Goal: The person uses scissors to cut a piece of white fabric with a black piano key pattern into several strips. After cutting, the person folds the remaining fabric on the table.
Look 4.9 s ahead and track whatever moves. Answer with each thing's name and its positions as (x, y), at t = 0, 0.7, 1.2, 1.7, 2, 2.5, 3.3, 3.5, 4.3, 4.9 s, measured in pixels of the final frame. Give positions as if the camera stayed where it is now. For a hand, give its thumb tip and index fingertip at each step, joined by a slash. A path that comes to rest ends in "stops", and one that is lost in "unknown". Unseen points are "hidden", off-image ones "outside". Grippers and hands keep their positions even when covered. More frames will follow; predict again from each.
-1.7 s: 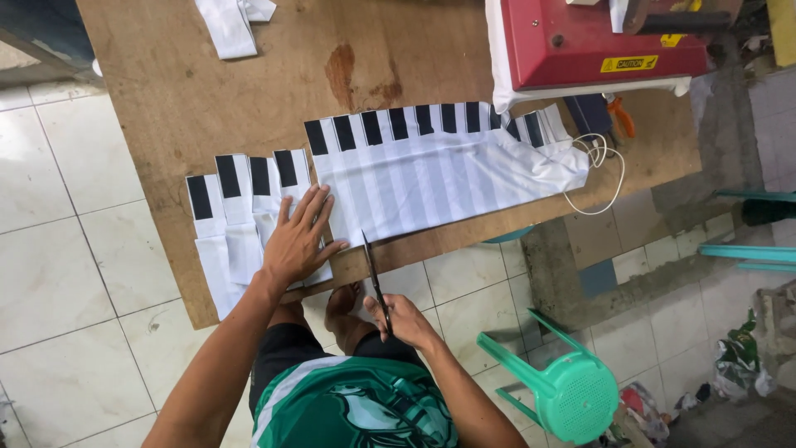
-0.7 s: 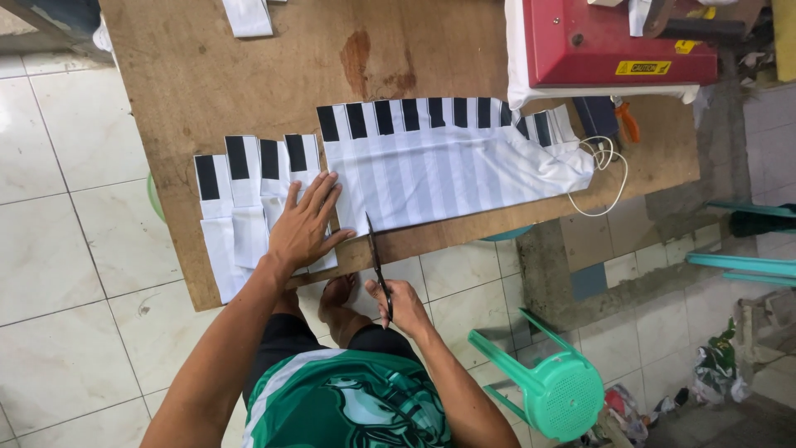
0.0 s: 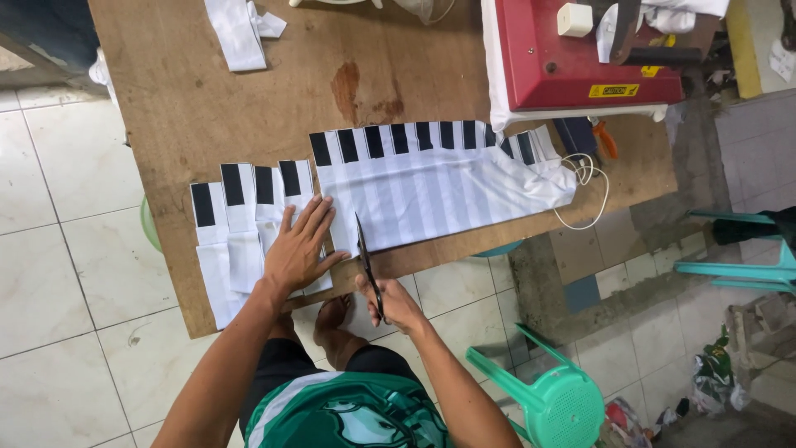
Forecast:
black scissors: (368, 269) (364, 249) (361, 237) (358, 226) (356, 219) (350, 195) (354, 197) (380, 259) (449, 294) (468, 282)
left hand: (348, 255)/(334, 211) (349, 257)/(333, 211) (348, 257)/(332, 211) (348, 256)/(332, 210) (347, 255)/(333, 210) (348, 256)/(333, 210) (347, 262)/(331, 219) (351, 270)/(335, 232) (389, 241)/(380, 202) (381, 239)/(371, 206)
right hand: (351, 274)/(368, 306) (348, 254)/(367, 285) (343, 241)/(363, 271) (340, 225)/(359, 258) (337, 221)/(355, 253) (332, 191)/(350, 224) (333, 199)/(354, 228) (371, 274)/(384, 298) (439, 306)/(445, 330) (453, 289)/(460, 316)

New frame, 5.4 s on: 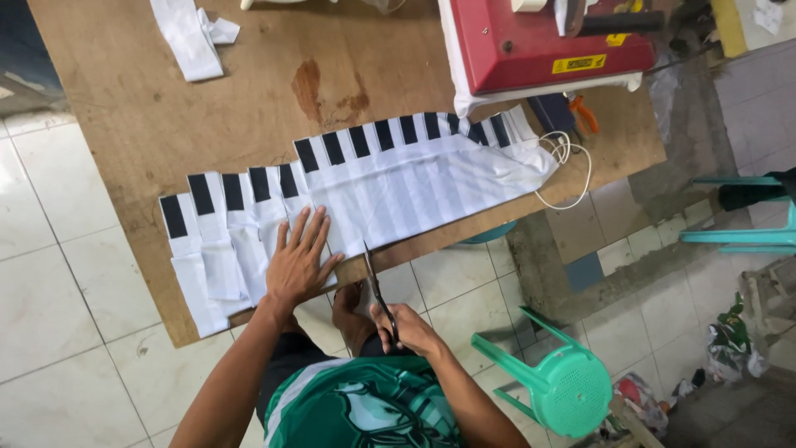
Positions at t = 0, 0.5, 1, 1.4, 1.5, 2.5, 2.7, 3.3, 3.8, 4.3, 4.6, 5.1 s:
black scissors: (378, 295) (371, 288) (364, 275) (360, 259) (358, 259) (348, 231) (345, 222) (341, 203) (335, 181) (415, 202) (487, 248) (413, 285)
left hand: (344, 257)/(329, 217) (343, 257)/(325, 216) (343, 258)/(325, 217) (343, 257)/(324, 217) (343, 257)/(324, 217) (341, 255)/(324, 216) (341, 256)/(324, 216) (342, 256)/(324, 216) (342, 256)/(325, 216) (331, 263)/(315, 224) (361, 245)/(355, 213) (325, 216)/(313, 194)
right hand: (367, 305)/(378, 329) (357, 299)/(374, 322) (349, 284)/(368, 309) (341, 267)/(363, 296) (340, 267)/(363, 294) (331, 241)/(354, 269) (328, 228)/(349, 259) (323, 208)/(346, 237) (316, 184)/(338, 213) (394, 213)/(400, 234) (470, 250)/(467, 266) (404, 301)/(402, 312)

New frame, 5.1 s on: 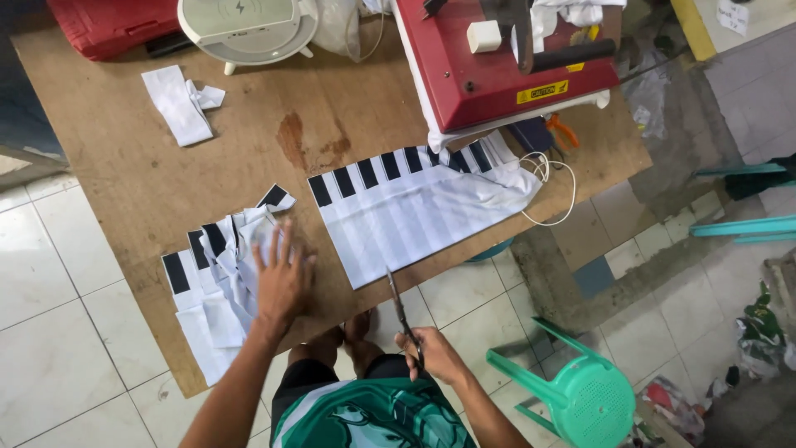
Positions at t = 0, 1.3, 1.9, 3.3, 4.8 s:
black scissors: (403, 319) (389, 307) (388, 310) (369, 269) (351, 223)
left hand: (314, 259)/(301, 240) (362, 279)/(341, 251) stops
right hand: (395, 336)/(395, 346) (375, 322)/(393, 340) (375, 323)/(395, 344) (356, 279)/(375, 301) (335, 227)/(355, 250)

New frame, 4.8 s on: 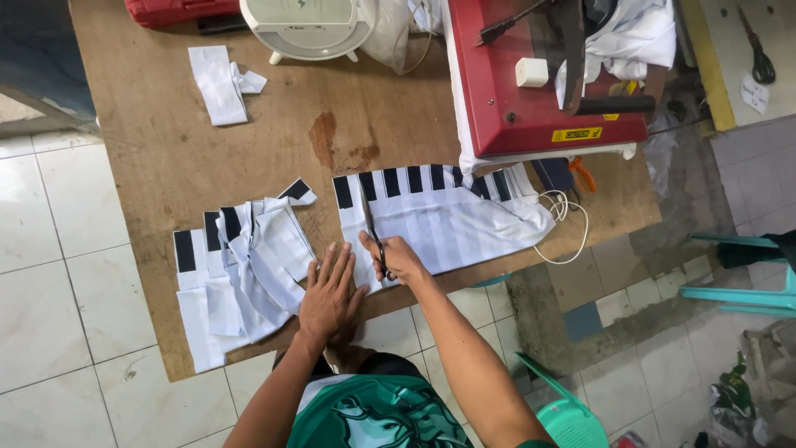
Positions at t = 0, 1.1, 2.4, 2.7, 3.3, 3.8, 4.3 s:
black scissors: (372, 231) (563, 235) (567, 229) stops
white fabric sheet with black piano key pattern: (442, 220) (442, 220) (377, 166) (389, 147) (398, 178) (390, 175) (388, 175)
bunch of white fabric strips with black ends: (240, 276) (232, 260) (259, 270) (259, 270) (259, 216) (227, 235) (240, 213)
left hand: (370, 288)/(355, 256) (322, 267)/(308, 237) (280, 140)/(263, 134) (234, 236)/(176, 240) (245, 204)/(230, 198) (216, 241)/(189, 238) (225, 205)/(204, 199)
right hand: (356, 233)/(372, 259) (557, 255)/(557, 260) (513, 139)/(516, 138) (491, 195)/(493, 193) (445, 222)/(448, 214) (427, 220)/(429, 216) (414, 236)/(416, 231)

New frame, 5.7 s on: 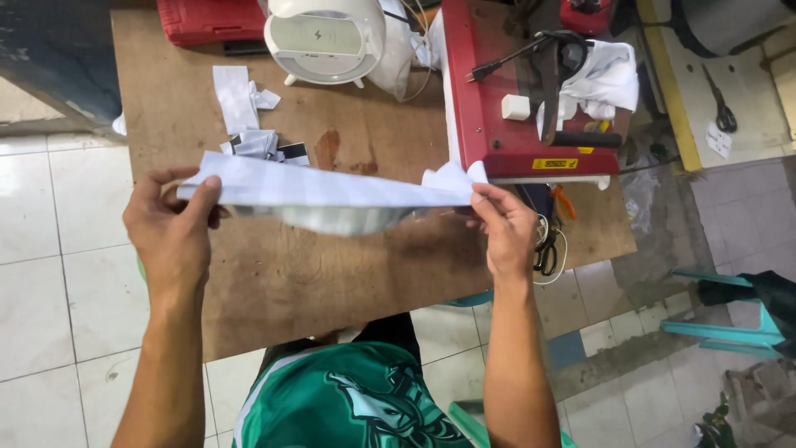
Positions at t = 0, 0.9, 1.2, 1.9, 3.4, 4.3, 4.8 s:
white fabric sheet with black piano key pattern: (338, 197) (337, 256) (350, 272) (348, 270) (344, 262) stops
left hand: (213, 177)/(199, 174) (256, 311)/(249, 307) (267, 308)/(256, 306) (256, 234)/(241, 239) (260, 275)/(255, 272) (260, 251)/(251, 248) (258, 242)/(255, 235)
right hand: (475, 198)/(475, 187) (431, 268)/(444, 269) (446, 263)/(459, 259) (423, 209)/(434, 198) (429, 234)/(431, 230) (436, 217)/(439, 216) (437, 213)/(440, 211)

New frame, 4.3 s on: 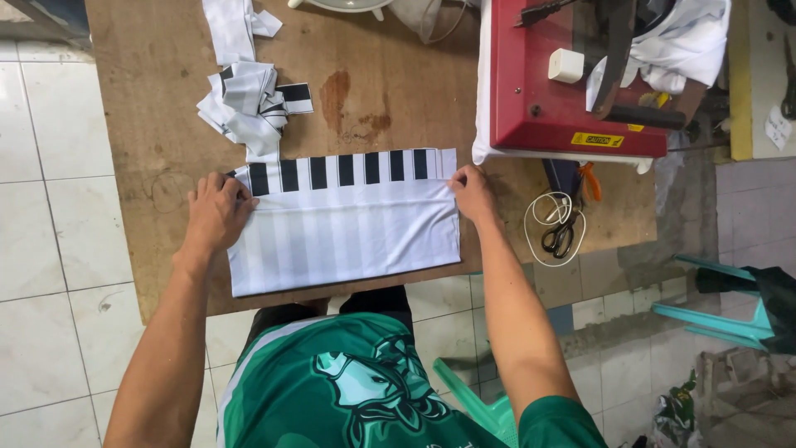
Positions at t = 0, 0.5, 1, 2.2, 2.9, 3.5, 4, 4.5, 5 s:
left hand: (252, 205)/(243, 200) (250, 195)/(247, 187) (246, 194)/(235, 185) (260, 221)/(252, 218) (244, 227)/(239, 221) (262, 227)/(254, 216) (261, 243)/(225, 214) (225, 221)/(217, 210) (226, 212)/(218, 212)
right hand: (451, 185)/(454, 184) (452, 180)/(455, 177) (454, 174)/(462, 167) (412, 220)/(420, 197) (441, 199)/(443, 198) (395, 225)/(405, 199) (390, 233)/(400, 203) (390, 236)/(401, 204) (396, 231)/(409, 200)

